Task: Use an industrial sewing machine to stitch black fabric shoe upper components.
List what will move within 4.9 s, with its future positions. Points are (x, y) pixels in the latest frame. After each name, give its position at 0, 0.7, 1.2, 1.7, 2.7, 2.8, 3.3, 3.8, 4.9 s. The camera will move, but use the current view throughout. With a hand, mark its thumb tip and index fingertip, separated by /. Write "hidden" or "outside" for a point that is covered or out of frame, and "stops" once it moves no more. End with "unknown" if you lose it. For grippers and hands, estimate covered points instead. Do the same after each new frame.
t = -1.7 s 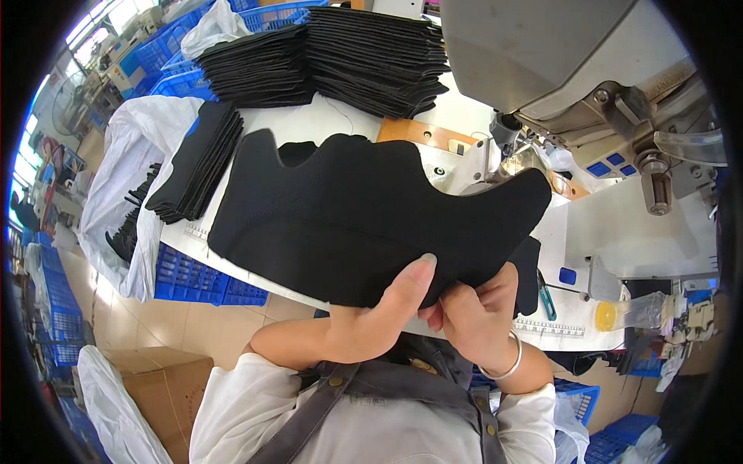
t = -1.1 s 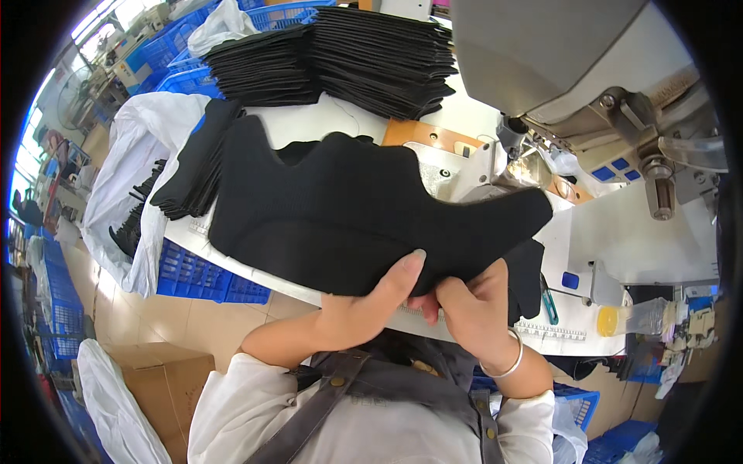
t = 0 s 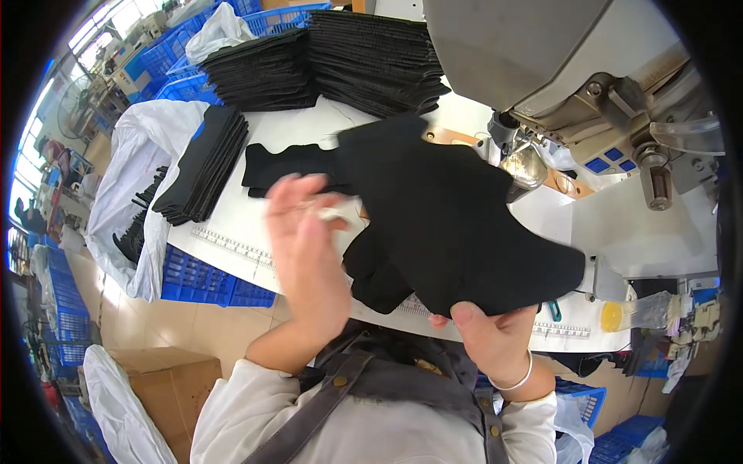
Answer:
black fabric shoe upper: (447, 226) (469, 230) (472, 231) (427, 232) (324, 160) stops
black fabric shoe upper: hidden hidden hidden hidden (459, 257) (459, 257) (459, 257) (474, 266) (450, 212)
left hand: (318, 214)/(294, 179) (405, 294)/(410, 277) (403, 291)/(411, 277) (366, 286)/(373, 284) (304, 184)/(318, 192) (308, 188)/(322, 197) (347, 200)/(343, 200) (510, 259)/(520, 230) (492, 168)/(487, 173)
right hand: (455, 305)/(452, 279) (430, 308)/(428, 286) (431, 299)/(432, 281) (423, 296)/(428, 288) (524, 164)/(512, 157) (525, 158)/(512, 156) (550, 191)/(552, 185) (536, 265)/(551, 252) (527, 185)/(522, 166)

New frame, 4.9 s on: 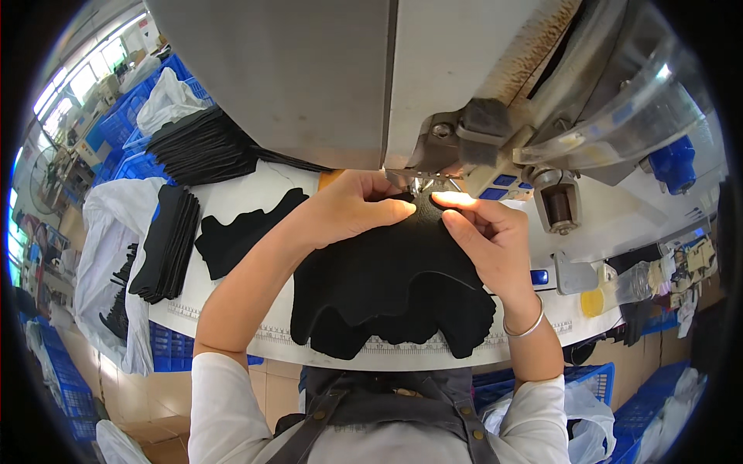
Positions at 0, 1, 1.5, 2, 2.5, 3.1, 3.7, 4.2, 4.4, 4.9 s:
black fabric shoe upper: (377, 261) (378, 261) (393, 261) (400, 266) (412, 254) (417, 234) (431, 216) (439, 206) (440, 199) (358, 175)
left hand: (410, 209)/(410, 212) (390, 236)/(399, 224) (399, 230)/(407, 215) (406, 216)/(411, 213) (388, 246)/(387, 254) (394, 211)/(389, 225) (395, 197)/(396, 206) (392, 188)/(394, 206) (392, 184)/(391, 209) (392, 171)/(394, 195)
right hand: (449, 216)/(441, 197) (454, 209)/(459, 196) (472, 241)/(479, 219) (440, 316)/(446, 274) (424, 325)/(424, 279) (444, 278)/(438, 241) (478, 212)/(469, 199) (482, 176)/(478, 164) (474, 162)/(472, 150) (474, 150)/(468, 131)

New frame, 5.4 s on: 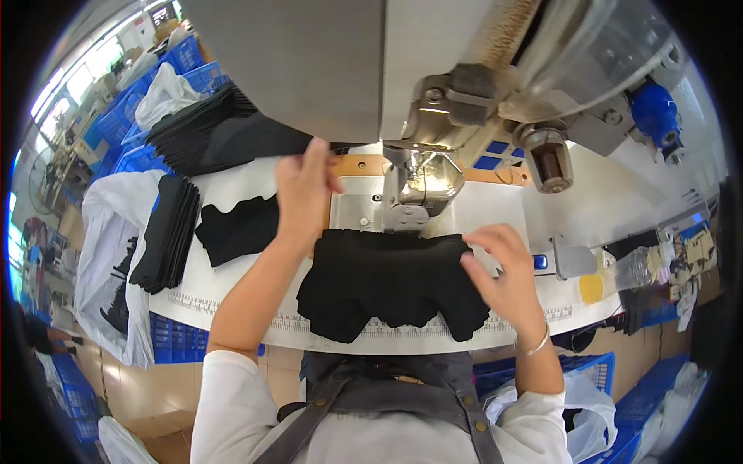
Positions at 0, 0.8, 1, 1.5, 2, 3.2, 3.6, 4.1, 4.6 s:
black fabric shoe upper: (273, 139) (259, 220) stops
black fabric shoe upper: (394, 277) (394, 277) (390, 277) (392, 273) (374, 246) (370, 242) (383, 236) (408, 241) (413, 221)
left hand: (321, 144)/(331, 170) (268, 249)/(282, 178) (262, 249)/(290, 188) (313, 227)/(318, 182) (409, 194)/(392, 210) (388, 202)/(398, 195) (396, 192)/(405, 193) (392, 194)/(400, 202) (387, 204)/(374, 223)
right hand: (469, 261)/(479, 222) (455, 295)/(468, 242) (456, 292)/(468, 243) (469, 260)/(475, 236) (446, 195)/(441, 183) (448, 189)/(455, 188) (472, 216)/(482, 189) (431, 305)/(441, 250) (448, 272)/(450, 226)

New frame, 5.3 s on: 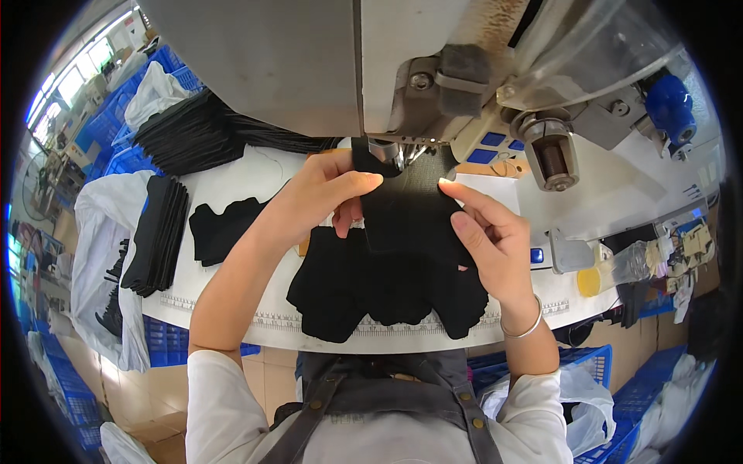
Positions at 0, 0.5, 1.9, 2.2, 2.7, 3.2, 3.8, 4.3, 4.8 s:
black fabric shoe upper: (409, 200) (427, 180) (293, 140) (241, 220) (221, 222) stops
black fabric shoe upper: (387, 284) (387, 284) (387, 284) (387, 284) (379, 265) (363, 236) (365, 229) (368, 235) (378, 232)
left hand: (375, 175)/(373, 185) (380, 169)/(383, 179) (329, 146)/(332, 167) (245, 225)/(255, 242) (390, 222)/(384, 209) (394, 176)/(389, 191) (392, 173)/(397, 178) (380, 191)/(377, 198) (384, 173)/(389, 185)
right hand: (456, 219)/(447, 189) (471, 166)/(461, 155) (465, 241)/(468, 220) (444, 291)/(461, 243) (445, 235)/(458, 203) (438, 183)/(437, 171) (440, 172)/(438, 167) (449, 175)/(462, 178) (460, 244)/(462, 222)

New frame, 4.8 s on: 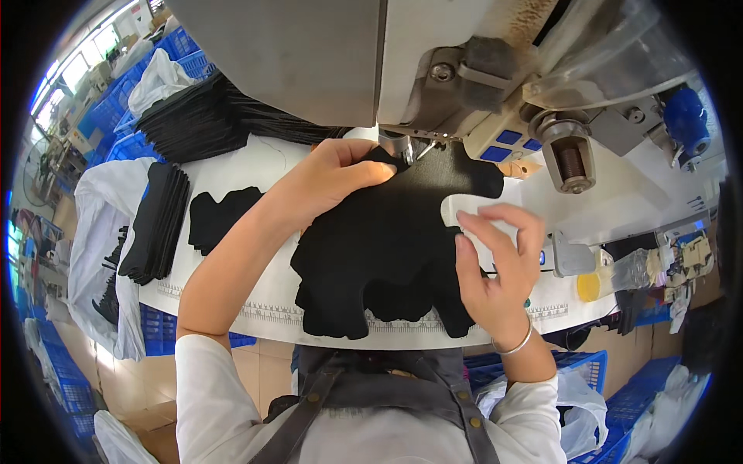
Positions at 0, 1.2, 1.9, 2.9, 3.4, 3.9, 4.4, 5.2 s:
black fabric shoe upper: (383, 226) (411, 210) (421, 192) (434, 159) (435, 159) (240, 209) stops
black fabric shoe upper: (418, 296) (418, 296) (418, 296) (418, 296) (418, 296) (418, 296) (384, 261) (369, 231)
left hand: (391, 167)/(395, 179) (382, 196)/(368, 211) (389, 163)/(377, 181) (383, 143)/(383, 173) (389, 139)/(386, 170) (245, 211)/(257, 230) (386, 231)/(383, 212) (402, 167)/(407, 178)
right hand: (465, 242)/(469, 220) (447, 259)/(443, 222) (464, 202)/(457, 179) (480, 120)/(474, 108) (475, 130)/(468, 123) (447, 273)/(461, 230) (452, 243)/(466, 209) (446, 177)/(440, 165)

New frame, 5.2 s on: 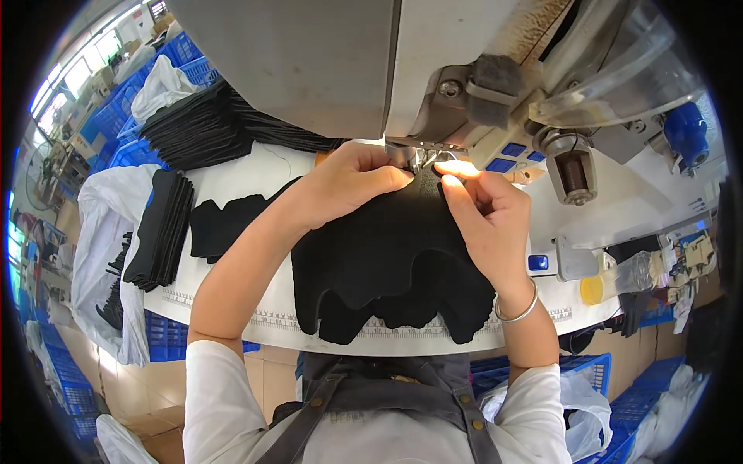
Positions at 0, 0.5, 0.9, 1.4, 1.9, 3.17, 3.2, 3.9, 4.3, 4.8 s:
black fabric shoe upper: (375, 240) (375, 239) (370, 237) (399, 240) (412, 235) (439, 191) (440, 190) (439, 167) (437, 167) (234, 180)
left hand: (407, 176)/(412, 187) (402, 182)/(402, 188) (381, 200)/(389, 198) (397, 183)/(406, 182) (382, 220)/(386, 224) (391, 176)/(393, 184) (391, 174)/(392, 183) (388, 152)/(393, 175) (389, 152)/(394, 171) (273, 190)/(281, 210)
right hand: (450, 185)/(444, 173) (452, 187)/(446, 173) (459, 191)/(473, 174) (452, 271)/(468, 228) (439, 294)/(440, 248) (479, 171)/(475, 176) (481, 169)/(478, 174) (474, 118)/(468, 102) (475, 133)/(468, 117) (451, 294)/(464, 248)

